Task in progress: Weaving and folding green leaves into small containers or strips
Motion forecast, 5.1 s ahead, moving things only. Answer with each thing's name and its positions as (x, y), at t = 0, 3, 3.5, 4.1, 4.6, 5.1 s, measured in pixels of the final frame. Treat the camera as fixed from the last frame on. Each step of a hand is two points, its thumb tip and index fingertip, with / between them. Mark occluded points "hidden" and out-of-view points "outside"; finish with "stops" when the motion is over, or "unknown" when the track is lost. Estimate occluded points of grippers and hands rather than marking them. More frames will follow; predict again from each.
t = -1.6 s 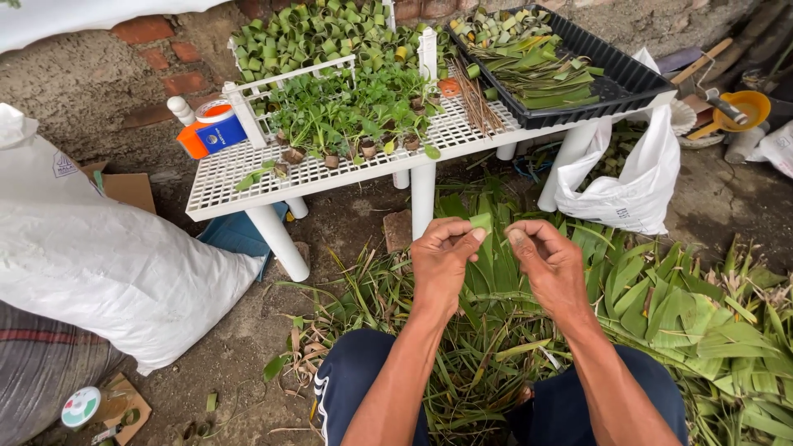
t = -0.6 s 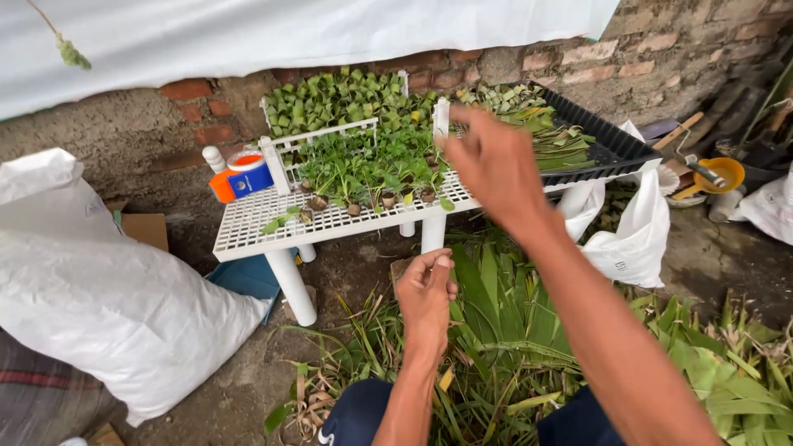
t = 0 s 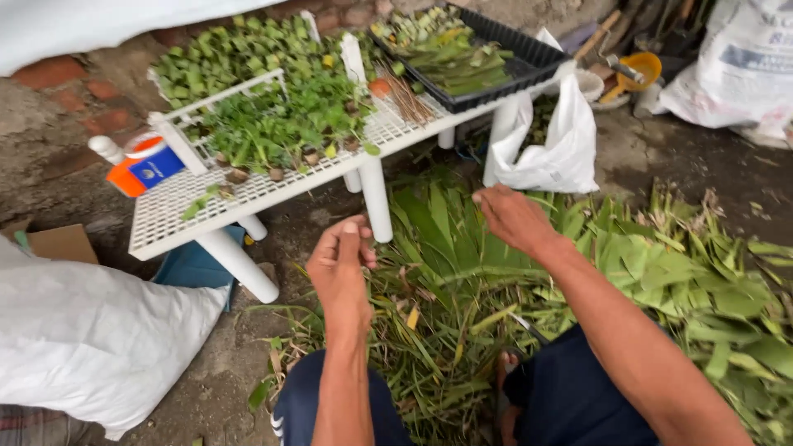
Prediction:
bunch of green leaf strips: hidden (464, 79) (498, 42) (461, 49) (389, 226) (434, 214)
left hand: (350, 227)/(363, 217) (223, 272)/(236, 271) (225, 245)/(240, 242) (333, 176)/(357, 179) (394, 216)/(414, 206) (442, 202)/(444, 187)
right hand: (482, 202)/(477, 202) (473, 76)/(478, 80) (504, 23)/(501, 13) (481, 25)/(465, 12) (426, 271)/(401, 270) (463, 234)/(455, 223)

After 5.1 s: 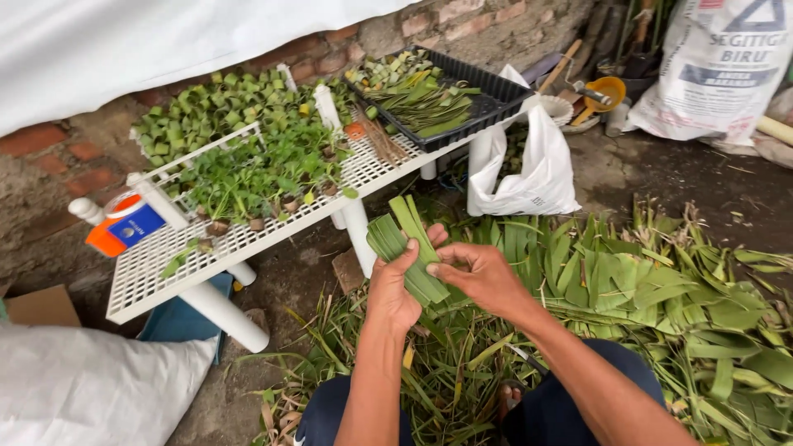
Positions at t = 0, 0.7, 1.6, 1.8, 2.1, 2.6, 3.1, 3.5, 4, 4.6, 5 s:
bunch of green leaf strips: (409, 251) (391, 250) (349, 253) (355, 255) (371, 244) (375, 253) (356, 261) (355, 263) (358, 270) (355, 264) (390, 223)
left hand: (415, 240)/(417, 224) (364, 226)/(399, 233) (342, 230)/(367, 252) (339, 231)/(369, 252) (371, 223)/(394, 252) (369, 229)/(381, 226) (328, 233)/(355, 245) (322, 233)/(353, 248) (323, 236)/(352, 251) (334, 231)/(358, 248) (355, 228)/(365, 226)
right hand: (439, 269)/(430, 259) (413, 262)/(401, 252) (409, 271)/(418, 287) (409, 261)/(402, 265) (407, 283)/(398, 274) (407, 285)/(397, 279) (400, 304)/(404, 311) (405, 279)/(405, 285) (408, 305)/(392, 287) (404, 295)/(392, 282) (416, 255)/(404, 245)

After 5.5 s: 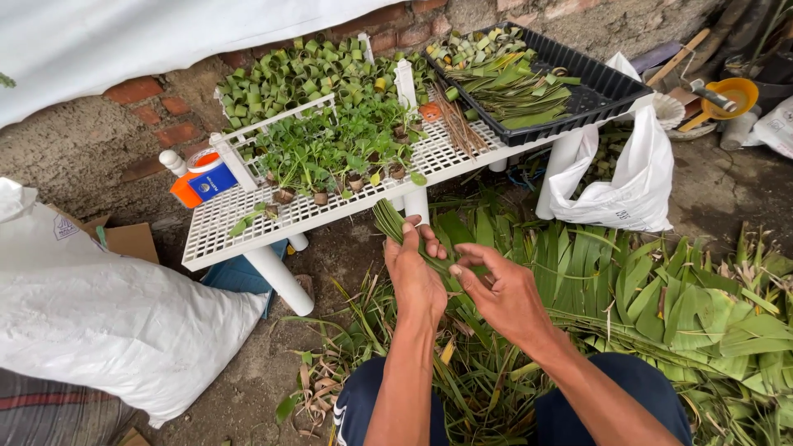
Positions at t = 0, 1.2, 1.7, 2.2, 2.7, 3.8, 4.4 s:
bunch of green leaf strips: (415, 242) (447, 223) (425, 228) (459, 243) (459, 264) (463, 255) (454, 263)
green leaf strip rolled into a ring: hidden hidden hidden (488, 248) (484, 274) (494, 282) (488, 294)
left hand: (404, 224)/(417, 214) (463, 267)/(465, 207) (434, 223)/(441, 215) (469, 248)/(480, 234) (483, 258)/(494, 268) (494, 273)/(490, 276) (481, 276)/(481, 275)
right hand: (461, 275)/(454, 250) (477, 270)/(471, 271) (461, 278)/(455, 270) (493, 254)/(492, 254) (504, 248)/(508, 251) (506, 264)/(499, 265) (515, 263)/(504, 250)

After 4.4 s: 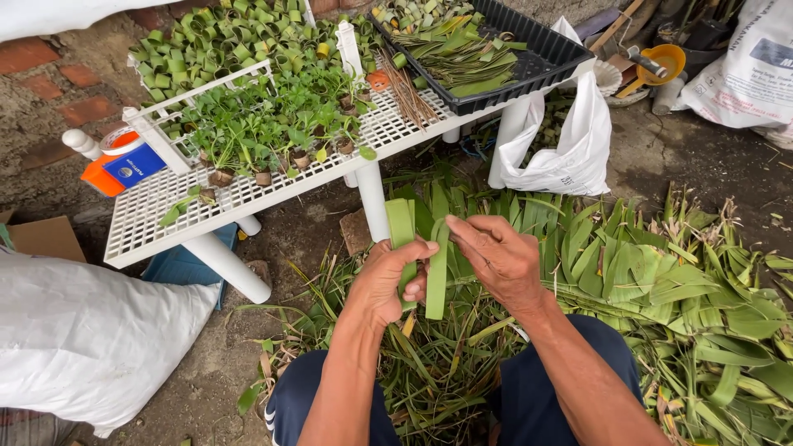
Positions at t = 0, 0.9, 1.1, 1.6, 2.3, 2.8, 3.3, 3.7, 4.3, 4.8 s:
bunch of green leaf strips: (403, 238) (421, 241) (409, 233) (392, 222) (394, 226) (401, 227) (415, 232) (398, 224) (400, 230) (397, 230)
green leaf strip rolled into a ring: (437, 266) (453, 256) (454, 238) (442, 245) (441, 247) (442, 247) (439, 245) (440, 248) (447, 256) (441, 254)
left hand: (430, 249)/(430, 248) (451, 266)/(448, 264) (435, 249)/(440, 249) (422, 236)/(415, 215) (428, 234)/(430, 229) (443, 248)/(433, 240) (437, 251)/(428, 249) (435, 251)/(429, 250) (443, 258)/(442, 247) (441, 257)/(439, 247)
right hand: (462, 234)/(450, 221) (464, 221)/(453, 213) (457, 224)/(453, 215) (437, 241)/(436, 231) (442, 240)/(447, 221) (447, 242)/(443, 234) (445, 241)/(447, 236) (455, 250)/(451, 239) stops

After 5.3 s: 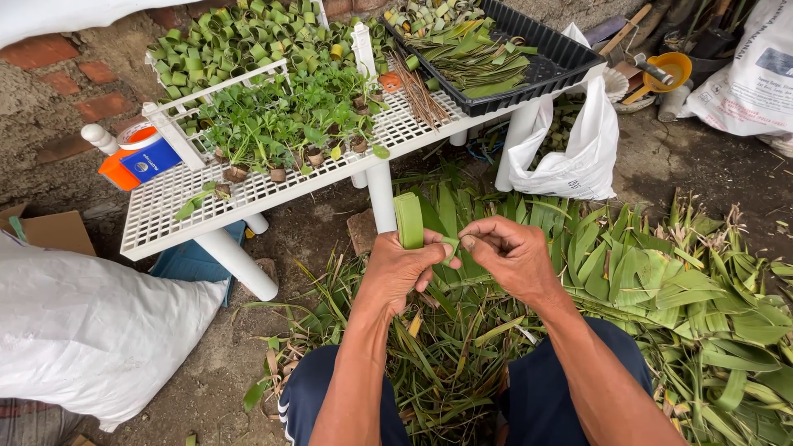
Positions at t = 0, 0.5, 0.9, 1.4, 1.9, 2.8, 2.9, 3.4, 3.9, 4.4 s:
bunch of green leaf strips: (409, 223) (412, 223) (385, 217) (394, 217) (415, 221) (424, 225) (422, 223) (417, 227) (398, 234) (400, 232)
green leaf strip rolled into a ring: (450, 248) (448, 252) (429, 229) (432, 227) (441, 221) (439, 218) (440, 219) (443, 224) (443, 245) (443, 245)
thin wooden pin stick: hidden hidden hidden (448, 235) (452, 233) (456, 237) (456, 238) (458, 241) (467, 254) (464, 248)
left hand: (448, 249)/(444, 240) (448, 255)/(446, 245) (431, 234)/(427, 223) (430, 232)/(426, 222) (436, 233)/(438, 225) (428, 229)/(440, 230) (430, 229)/(441, 236) (430, 235)/(438, 230) (439, 248)/(438, 240) (436, 252)/(440, 242)
right hand: (468, 242)/(464, 238) (478, 225)/(470, 222) (491, 221)/(468, 199) (457, 242)/(446, 227) (452, 240)/(449, 227) (447, 229)/(443, 223) (447, 231)/(444, 224) (465, 247)/(452, 232) (470, 253)/(455, 243) (466, 251)/(450, 245)

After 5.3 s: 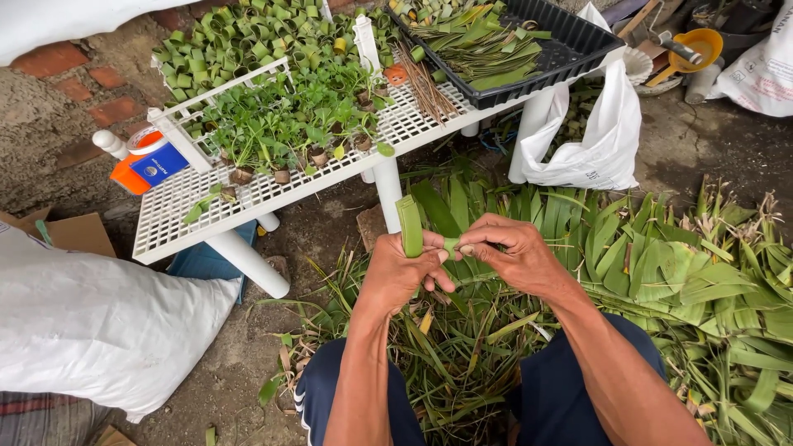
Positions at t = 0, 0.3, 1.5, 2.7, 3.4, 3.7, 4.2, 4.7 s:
bunch of green leaf strips: (410, 228) (411, 229) (403, 224) (376, 235) (388, 244) (383, 256) (393, 254) (400, 241)
green leaf strip rolled into a ring: (451, 248) (449, 250) (444, 224) outside hidden hidden hidden hidden
narrow green leaf strip: hidden hidden hidden hidden hidden hidden (432, 273) (448, 242)
left hand: (444, 253)/(448, 245) (443, 256)/(446, 248) (439, 236)/(439, 228) (376, 220)/(378, 200) (390, 226)/(395, 209) (399, 252)/(402, 238) (439, 270)/(427, 268) (430, 242)/(438, 241)
right hand: (469, 249)/(453, 244) (467, 254)/(453, 247) (465, 231)/(452, 225) (370, 81)/(395, 15) (444, 301)/(435, 307) (461, 268)/(450, 267) (461, 246)/(451, 222) (465, 238)/(454, 228)

